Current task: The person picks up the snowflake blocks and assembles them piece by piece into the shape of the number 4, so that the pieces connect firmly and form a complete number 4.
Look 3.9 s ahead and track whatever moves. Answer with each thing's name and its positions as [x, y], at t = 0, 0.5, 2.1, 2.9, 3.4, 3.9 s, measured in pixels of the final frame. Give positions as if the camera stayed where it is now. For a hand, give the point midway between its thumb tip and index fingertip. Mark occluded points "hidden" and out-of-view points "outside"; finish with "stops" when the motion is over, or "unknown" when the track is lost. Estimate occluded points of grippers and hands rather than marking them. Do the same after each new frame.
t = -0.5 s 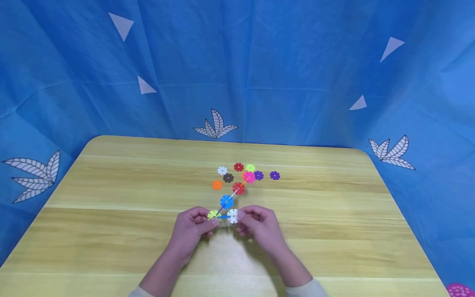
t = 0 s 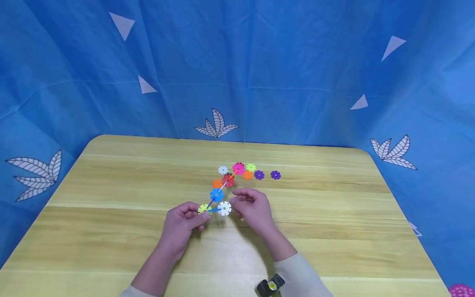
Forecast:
multicolored snowflake block assembly: [217, 196] [211, 193] [205, 192] [209, 193] [212, 194] [216, 195]
white snowflake block: [224, 209] [219, 205] [213, 204] [216, 207] [220, 208] [222, 208]
orange snowflake block: [217, 185] [217, 185] [222, 188] [231, 198] [236, 202] [237, 207]
left hand: [210, 213] [204, 210] [198, 210] [201, 211] [204, 211] [207, 212]
right hand: [233, 198] [224, 188] [225, 190] [234, 198] [239, 203] [241, 211]

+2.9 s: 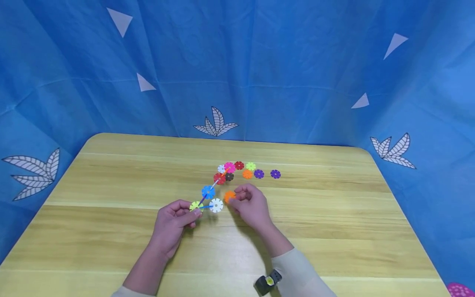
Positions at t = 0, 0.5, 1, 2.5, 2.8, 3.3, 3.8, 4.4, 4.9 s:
multicolored snowflake block assembly: [209, 192] [212, 193] [216, 194] [218, 198] [219, 196] [220, 195] [216, 195] [210, 193] [204, 191]
white snowflake block: [216, 205] [219, 206] [222, 207] [225, 211] [226, 210] [226, 207] [221, 207] [215, 206] [210, 204]
orange snowflake block: [231, 197] [236, 201] [237, 206] [236, 210] [237, 209] [238, 207] [232, 208] [227, 207] [221, 205]
left hand: [201, 210] [204, 210] [207, 211] [210, 214] [211, 212] [218, 213] [224, 214] [220, 212] [214, 210]
right hand: [234, 196] [239, 202] [241, 210] [236, 211] [237, 210] [238, 208] [233, 209] [231, 208] [234, 195]

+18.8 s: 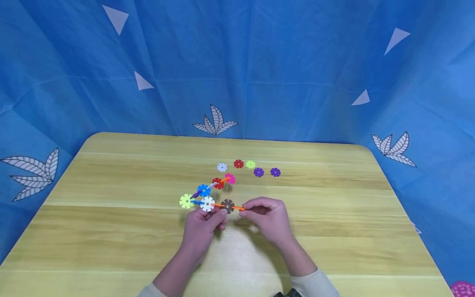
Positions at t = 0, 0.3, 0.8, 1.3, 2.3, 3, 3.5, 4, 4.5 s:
right hand: [243, 210] [244, 209] [241, 210] [240, 210] [259, 187] [259, 173] stops

